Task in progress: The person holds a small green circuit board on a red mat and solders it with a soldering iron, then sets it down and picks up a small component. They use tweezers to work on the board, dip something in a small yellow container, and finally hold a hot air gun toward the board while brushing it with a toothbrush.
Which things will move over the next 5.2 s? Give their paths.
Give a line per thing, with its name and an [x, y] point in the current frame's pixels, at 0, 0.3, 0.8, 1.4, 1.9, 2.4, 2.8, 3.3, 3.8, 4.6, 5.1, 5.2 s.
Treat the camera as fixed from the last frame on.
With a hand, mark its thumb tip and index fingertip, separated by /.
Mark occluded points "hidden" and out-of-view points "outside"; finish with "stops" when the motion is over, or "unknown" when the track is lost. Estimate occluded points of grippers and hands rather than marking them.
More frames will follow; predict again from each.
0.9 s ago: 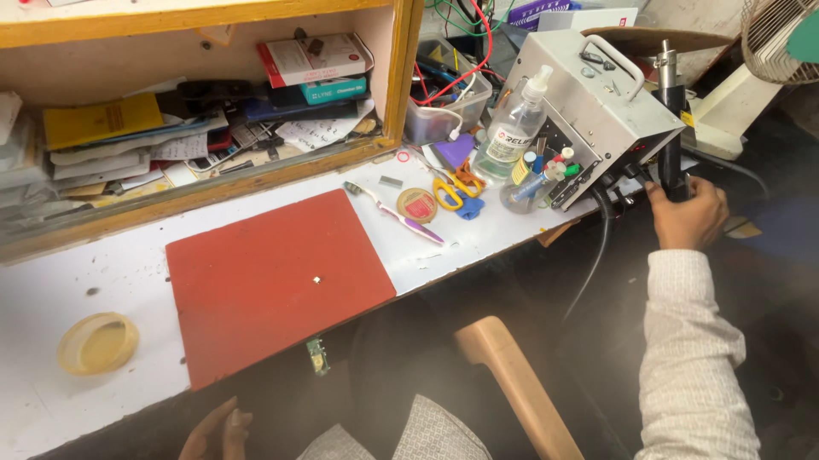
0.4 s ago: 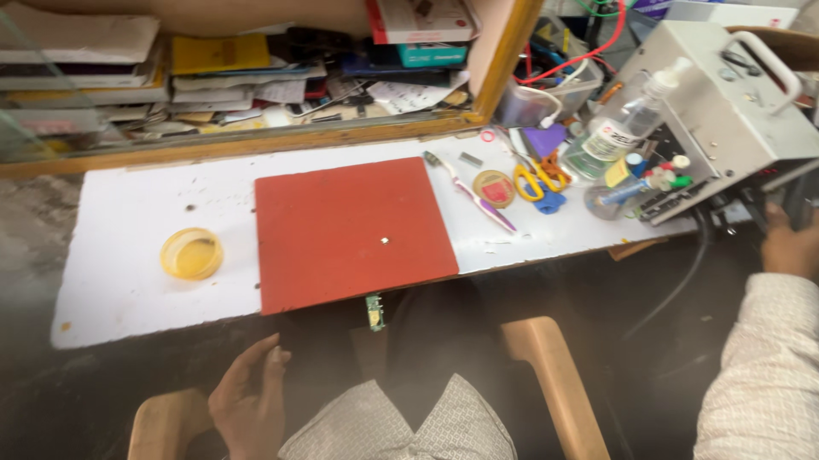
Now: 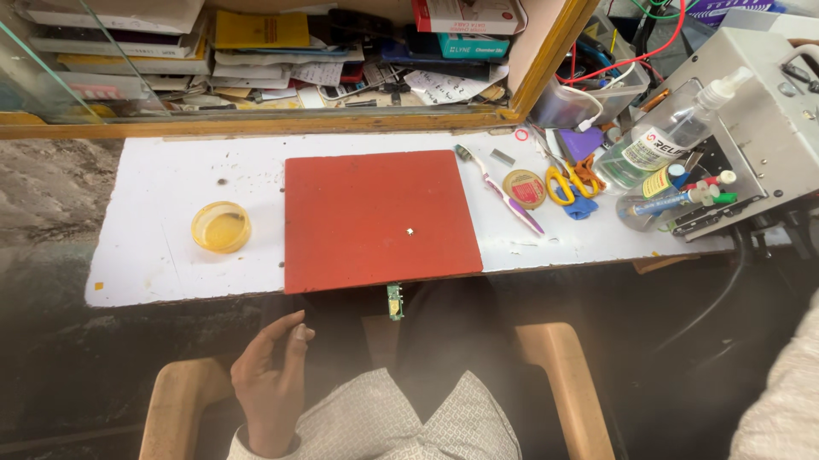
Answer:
black hot air gun with metal nozzle: [725, 271] [596, 312] [265, 418] [278, 334] [170, 200] [132, 339] [284, 365] [279, 323] [293, 330] [298, 333] [327, 329] [330, 326]
curved metal tweezers: hidden hidden hidden hidden hidden [538, 331] [484, 261] [476, 239] [467, 228] [460, 231] stops
left hand: [301, 332]/[299, 316] [356, 347]/[353, 315] outside/[332, 365] [345, 404]/[315, 396] [310, 220]/[242, 172] outside/[136, 342] outside/[259, 424] [311, 415]/[280, 412] [316, 425]/[284, 426] [311, 426]/[287, 427] [323, 418]/[304, 412] [330, 405]/[306, 401]
right hand: [774, 210]/[788, 215] [756, 217]/[782, 207] [394, 458]/[401, 406] [401, 427]/[423, 391] outside [587, 314]/[522, 305] [482, 258]/[478, 247] [464, 241]/[465, 232] [461, 228]/[461, 223] [454, 229]/[455, 225] stops

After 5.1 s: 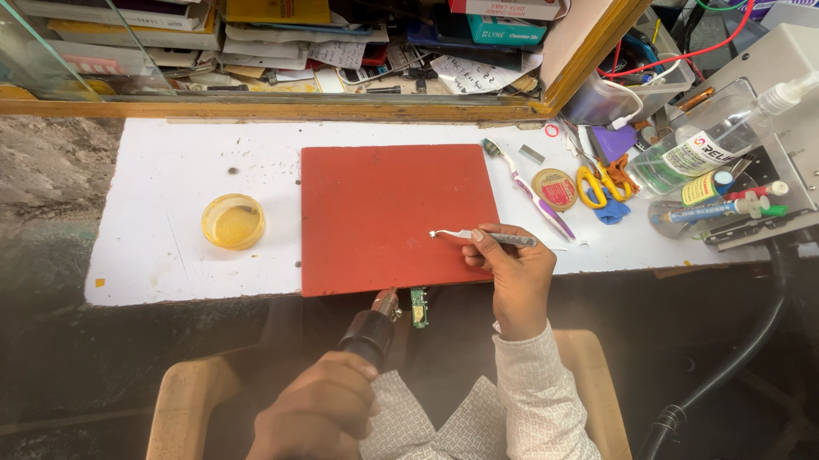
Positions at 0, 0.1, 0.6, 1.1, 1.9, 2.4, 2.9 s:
black hot air gun with metal nozzle: [358, 348] [362, 344] [360, 348] [369, 353] [340, 366] stops
left hand: [357, 449]/[336, 441] [364, 435]/[338, 429] [356, 448]/[338, 437] [356, 447]/[349, 433] outside outside outside

